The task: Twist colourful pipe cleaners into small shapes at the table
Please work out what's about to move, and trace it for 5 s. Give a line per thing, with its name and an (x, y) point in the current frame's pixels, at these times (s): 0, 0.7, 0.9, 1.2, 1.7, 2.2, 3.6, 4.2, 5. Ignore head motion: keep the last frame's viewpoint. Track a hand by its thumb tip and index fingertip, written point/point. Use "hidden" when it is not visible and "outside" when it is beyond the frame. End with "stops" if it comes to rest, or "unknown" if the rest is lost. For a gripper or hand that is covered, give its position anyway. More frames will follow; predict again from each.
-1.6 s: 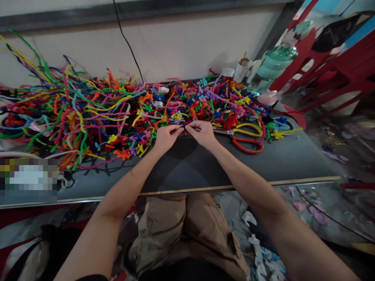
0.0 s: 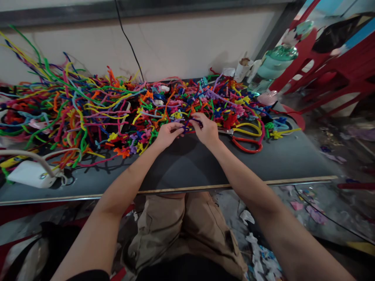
left hand: (184, 129)/(184, 128) (184, 130)/(183, 125) (185, 128)/(183, 126) (180, 125)/(184, 123) (179, 131)/(182, 128) (182, 132)/(180, 136) (186, 131)/(179, 135) (182, 128)/(182, 127) (184, 127)/(183, 126)
right hand: (190, 121)/(189, 118) (185, 130)/(181, 133) (184, 130)/(182, 133) (185, 127)/(183, 133) (182, 130)/(184, 135) (182, 130)/(187, 136) (181, 134)/(184, 138) (183, 128)/(184, 134) (183, 128)/(187, 135)

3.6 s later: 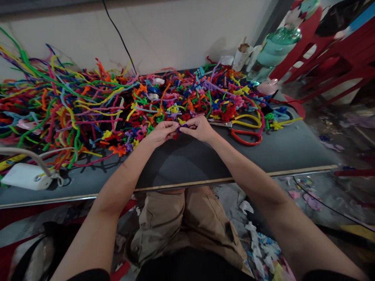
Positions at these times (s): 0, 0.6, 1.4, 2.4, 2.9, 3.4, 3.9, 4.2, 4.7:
purple pipe cleaner flower: (180, 126) (180, 123) (180, 122) (176, 117) (172, 114) (173, 114) (175, 116) (180, 121) (179, 122)
left hand: (183, 126)/(176, 131) (179, 122)/(178, 122) (180, 122)/(180, 120) (175, 116)/(174, 118) (172, 114)/(171, 118) (171, 114)/(172, 117) (172, 113)/(171, 120) (180, 121)/(175, 127) (179, 123)/(177, 122)
right hand: (178, 129)/(181, 133) (180, 123)/(181, 129) (180, 123)/(184, 130) (180, 118)/(178, 111) unknown

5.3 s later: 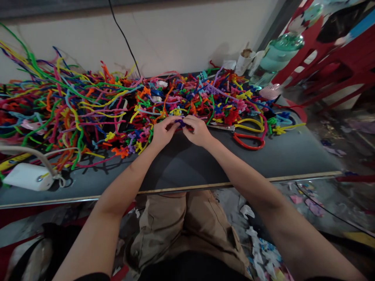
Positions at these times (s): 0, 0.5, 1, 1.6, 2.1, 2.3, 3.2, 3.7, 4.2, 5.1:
left hand: (179, 124)/(180, 119) (182, 122)/(179, 122) (178, 126)/(181, 125) (181, 131)/(179, 132) (177, 128)/(182, 127) (179, 131)/(181, 130) (181, 124)/(183, 120) (181, 122)/(181, 124) (182, 123)/(190, 131) (185, 126)/(187, 129)
right hand: (183, 127)/(176, 126) (181, 123)/(179, 124) (179, 128)/(183, 133) (183, 132)/(186, 135) (183, 129)/(186, 133) (182, 131)/(185, 134) (182, 125)/(187, 130) (182, 123)/(184, 127) (184, 126)/(182, 129) (182, 126)/(184, 130)

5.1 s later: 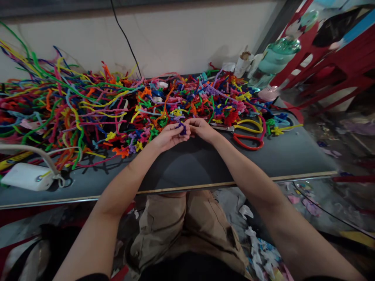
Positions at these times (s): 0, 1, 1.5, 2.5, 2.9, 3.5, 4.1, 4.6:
purple pipe cleaner flower: (183, 129) (186, 139) (186, 139) (183, 131) (185, 119) (181, 121) stops
left hand: (185, 127)/(188, 130) (180, 120)/(204, 136) (180, 119)/(205, 136) (178, 115)/(198, 124) (183, 123)/(183, 116) (182, 125)/(180, 122) stops
right hand: (182, 126)/(184, 130) (182, 133)/(181, 136) (181, 133)/(182, 136) (184, 130)/(182, 130) (188, 118)/(186, 123) (184, 124)/(180, 123) (185, 125)/(180, 126) (186, 125)/(180, 127)

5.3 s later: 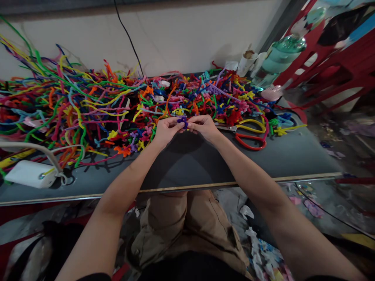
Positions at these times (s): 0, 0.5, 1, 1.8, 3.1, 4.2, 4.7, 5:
right hand: (187, 125)/(185, 126) (184, 130)/(187, 129) (184, 122)/(183, 124) (185, 120)/(184, 122) (185, 120)/(183, 118) (188, 123)/(186, 124) (187, 120)/(186, 122) (184, 122)/(182, 125)

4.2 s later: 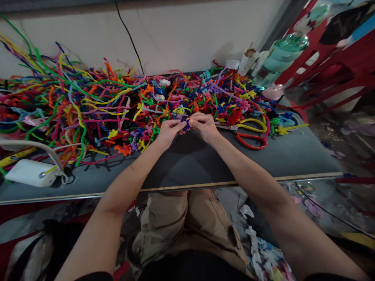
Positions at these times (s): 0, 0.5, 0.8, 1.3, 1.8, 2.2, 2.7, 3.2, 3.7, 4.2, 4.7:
left hand: (190, 122)/(187, 127) (183, 123)/(185, 120) (181, 122)/(183, 122) (182, 124)/(184, 122) (185, 121)/(184, 122) (188, 123)/(184, 128) (185, 121)/(181, 123) (185, 121)/(180, 122) (185, 122)/(179, 125) (185, 122)/(179, 126) (186, 123)/(181, 124)

